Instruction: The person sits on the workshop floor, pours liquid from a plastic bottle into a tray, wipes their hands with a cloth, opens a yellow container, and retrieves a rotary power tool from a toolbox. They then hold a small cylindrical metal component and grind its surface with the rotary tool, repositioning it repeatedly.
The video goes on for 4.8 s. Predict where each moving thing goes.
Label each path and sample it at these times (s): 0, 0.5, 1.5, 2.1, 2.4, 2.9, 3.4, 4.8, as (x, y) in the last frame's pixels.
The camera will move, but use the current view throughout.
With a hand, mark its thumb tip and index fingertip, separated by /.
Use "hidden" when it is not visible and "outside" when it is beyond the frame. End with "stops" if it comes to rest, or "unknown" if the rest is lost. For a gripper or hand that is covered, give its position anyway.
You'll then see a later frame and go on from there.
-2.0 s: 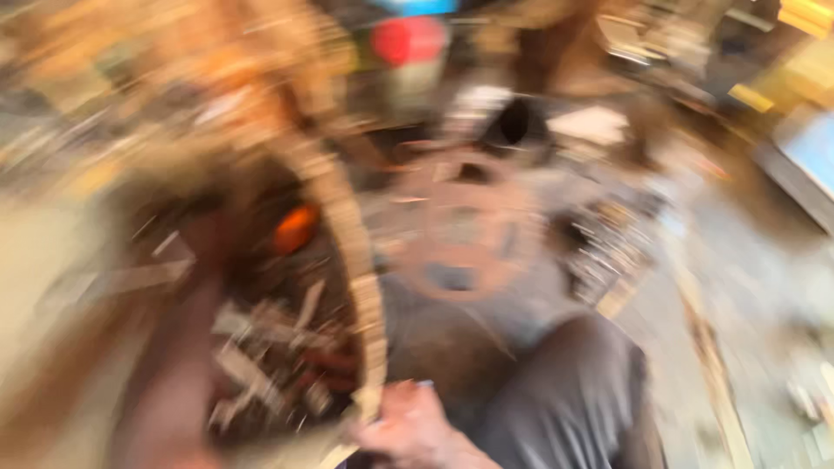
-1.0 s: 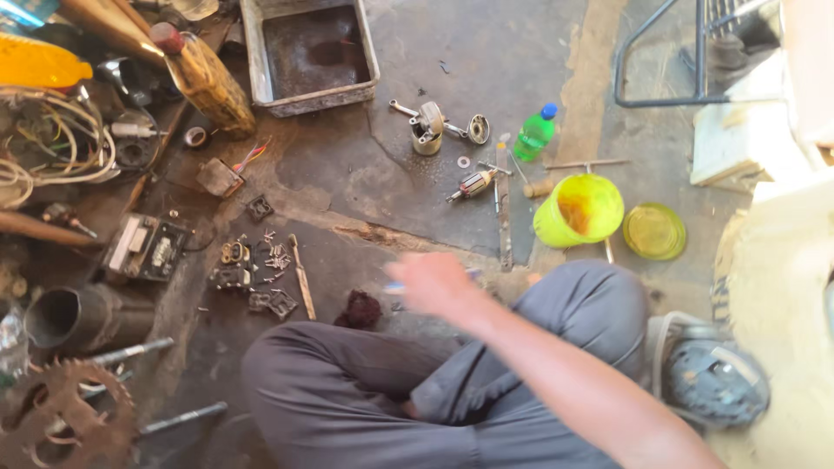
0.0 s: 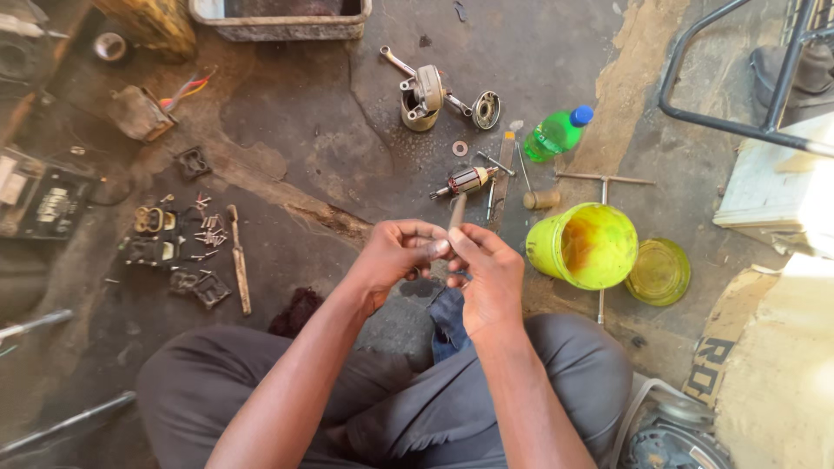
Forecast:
small motor armature with cream and copper end: (469, 180) (478, 175) (398, 254) (405, 263) (416, 275) (411, 278) (414, 292) (402, 288)
strip of sandpaper: (456, 215) (511, 210) (462, 220) (437, 246) (456, 251) (469, 265) (476, 286) (473, 274)
left hand: (442, 243)/(446, 242) (485, 195)/(473, 163) (422, 282)/(398, 242) (429, 291)/(410, 250) (437, 307)/(423, 258) (438, 316)/(428, 268) (428, 310)/(417, 269) (408, 278)/(400, 270)
right hand: (459, 236)/(457, 230) (508, 224)/(514, 222) (455, 251)/(454, 226) (447, 271)/(421, 252) (471, 275)/(439, 257) (449, 291)/(439, 261) (460, 284)/(462, 276) (448, 300)/(449, 271)

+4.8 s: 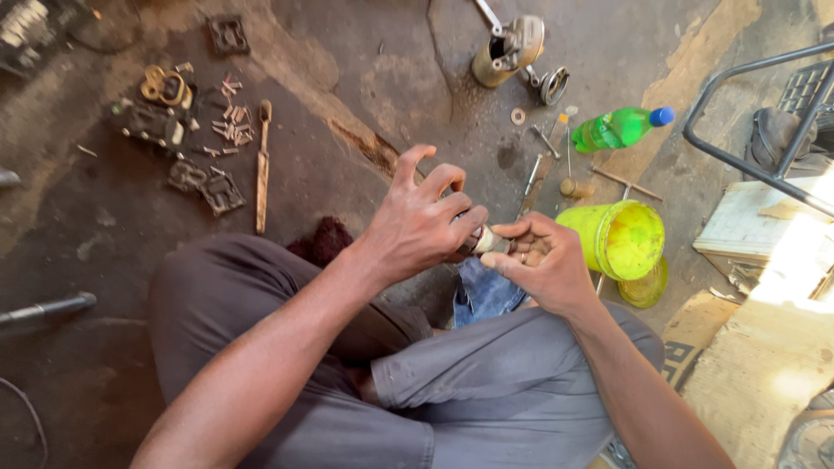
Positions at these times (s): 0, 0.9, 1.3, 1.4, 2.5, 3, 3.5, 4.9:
small motor armature with cream and copper end: (474, 238) (458, 247) (435, 202) (425, 192) (391, 138) (395, 136) (408, 157) (419, 160)
strip of sandpaper: (500, 244) (472, 260) (515, 226) (518, 227) (518, 227) (518, 227) (518, 227) (505, 178)
silver motor end cap: (520, 40) (520, 40) (520, 40) (520, 40) (472, 186) (459, 160) (462, 167) (462, 167)
left hand: (468, 230)/(464, 221) (442, 228)/(454, 223) (424, 188)/(432, 187) (410, 187)/(422, 177) (384, 148)/(386, 125) (392, 147)/(389, 125) (392, 170)/(399, 148) (403, 174)/(404, 151)
right hand: (489, 262)/(495, 234) (467, 273)/(488, 253) (506, 201)/(507, 189) (532, 169)/(530, 159) (472, 209)/(497, 189) (438, 187)/(492, 167) (489, 181)/(510, 178) (502, 183)/(507, 176)

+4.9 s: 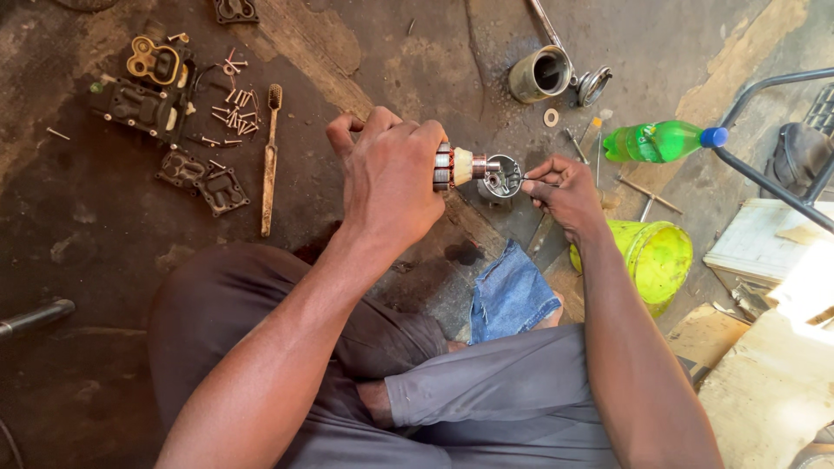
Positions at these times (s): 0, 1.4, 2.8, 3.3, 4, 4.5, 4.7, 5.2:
small motor armature with cream and copper end: (450, 167) (458, 199) (462, 201) (468, 213) (471, 227) (470, 227) (480, 230) (458, 217)
strip of sandpaper: (528, 181) (481, 207) (496, 203) (499, 225) (503, 236) (495, 237) (505, 237) (476, 226)
left hand: (429, 180)/(434, 157) (431, 188)/(441, 184) (429, 202)/(442, 188) (446, 227)/(450, 202) (449, 236)/(457, 214) (455, 231)/(455, 207) (467, 223)/(463, 208) (442, 195)/(444, 198)
right hand: (522, 185)/(528, 178) (492, 210)/(494, 199) (496, 214)/(497, 190) (491, 239)/(499, 203) (487, 247)/(494, 213) (480, 253)/(487, 217) (486, 246)/(490, 215) (487, 223)/(458, 209)

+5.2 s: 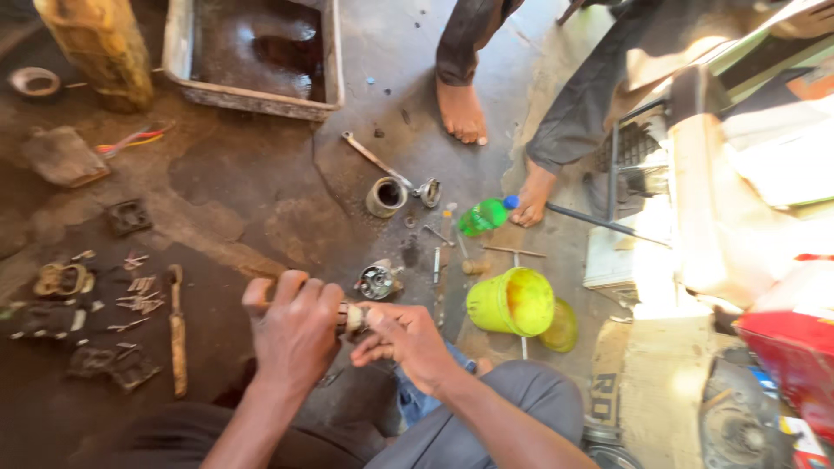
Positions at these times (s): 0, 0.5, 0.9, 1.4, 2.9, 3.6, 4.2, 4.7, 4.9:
small motor armature with cream and copper end: (348, 318) (350, 324) (351, 318) (354, 321) (409, 283) (367, 307) (363, 311) (371, 308) (351, 291)
strip of sandpaper: (366, 320) (371, 331) (372, 320) (377, 326) (430, 283) (386, 312) (379, 314) (389, 311) (417, 285)
left hand: (330, 306)/(331, 307) (333, 335)/(338, 313) (329, 308)/(334, 310) (336, 309)/(339, 311) (384, 258)/(380, 263) (347, 301)/(351, 296) (344, 302)/(347, 300) (357, 297)/(356, 295) (342, 280)/(339, 279)
right hand: (376, 315)/(355, 313) (372, 330)/(363, 316) (381, 310)/(362, 321) (373, 335)/(379, 320) (436, 269)/(436, 269) (388, 306)/(391, 303) (382, 308)/(380, 305) (387, 303)/(381, 304) (424, 280)/(419, 271)

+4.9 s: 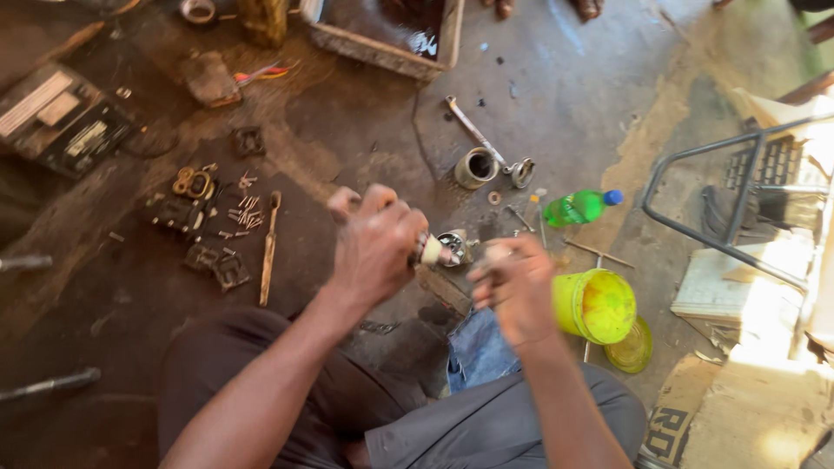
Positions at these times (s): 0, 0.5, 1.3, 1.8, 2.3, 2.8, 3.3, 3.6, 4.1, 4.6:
small motor armature with cream and copper end: (426, 249) (415, 234) (451, 262) (450, 267) (454, 271) (457, 272) (459, 271) (457, 269) (458, 274) (452, 268)
strip of sandpaper: (490, 261) (501, 238) (469, 272) (475, 279) (476, 284) (481, 285) (483, 290) (481, 281) (478, 279) (488, 269)
left hand: (420, 237)/(417, 235) (395, 229)/(403, 218) (437, 243)/(433, 248) (443, 246)/(437, 251) (445, 251)/(440, 254) (447, 247)/(439, 253) (453, 252)/(442, 253) (449, 247)/(440, 252) (447, 248)/(440, 251) (441, 244)/(433, 247)
right hand: (499, 257)/(495, 248) (523, 227)/(500, 233) (471, 275)/(471, 264) (472, 280)/(481, 269) (471, 284)/(483, 275) (499, 267)/(483, 269) (491, 278)/(488, 272) (495, 266)/(485, 274) (493, 261)/(458, 276) (508, 249)/(485, 260)

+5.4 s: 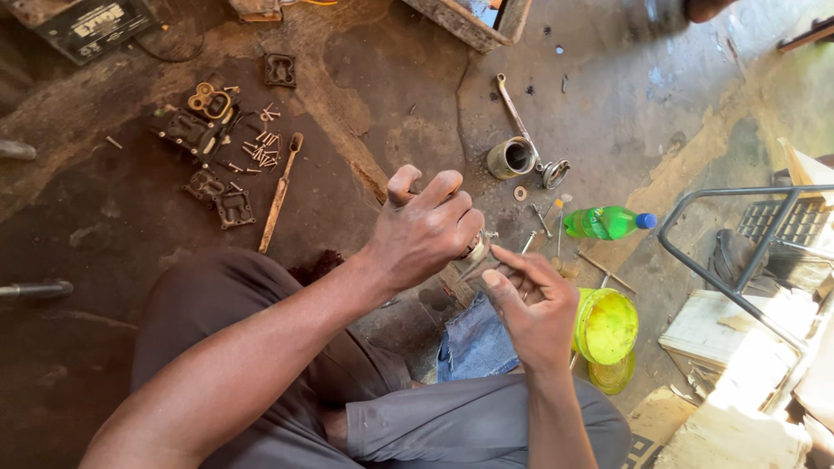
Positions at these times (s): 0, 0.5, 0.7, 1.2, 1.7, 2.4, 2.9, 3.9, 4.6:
small motor armature with cream and copper end: (474, 246) (474, 255) (476, 257) (457, 245) (458, 254) (470, 263) (483, 258) (498, 226) (505, 239)
strip of sandpaper: (481, 266) (493, 275) (488, 277) (474, 264) (463, 276) (480, 276) (493, 271) (516, 240) (519, 254)
left hand: (464, 227)/(459, 229) (469, 234)/(460, 233) (469, 232)/(460, 235) (448, 230)/(449, 229) (451, 238)/(453, 237) (461, 235)/(457, 238) (476, 229)/(471, 234) (493, 195)/(483, 198) (496, 207)/(486, 212)
right hand: (491, 274)/(496, 248) (516, 274)/(499, 259) (501, 261)/(495, 259) (463, 275)/(478, 246) (473, 269)/(477, 263) (492, 260)/(478, 263) (504, 258)/(495, 257) (535, 228)/(513, 227) (523, 253)/(530, 243)

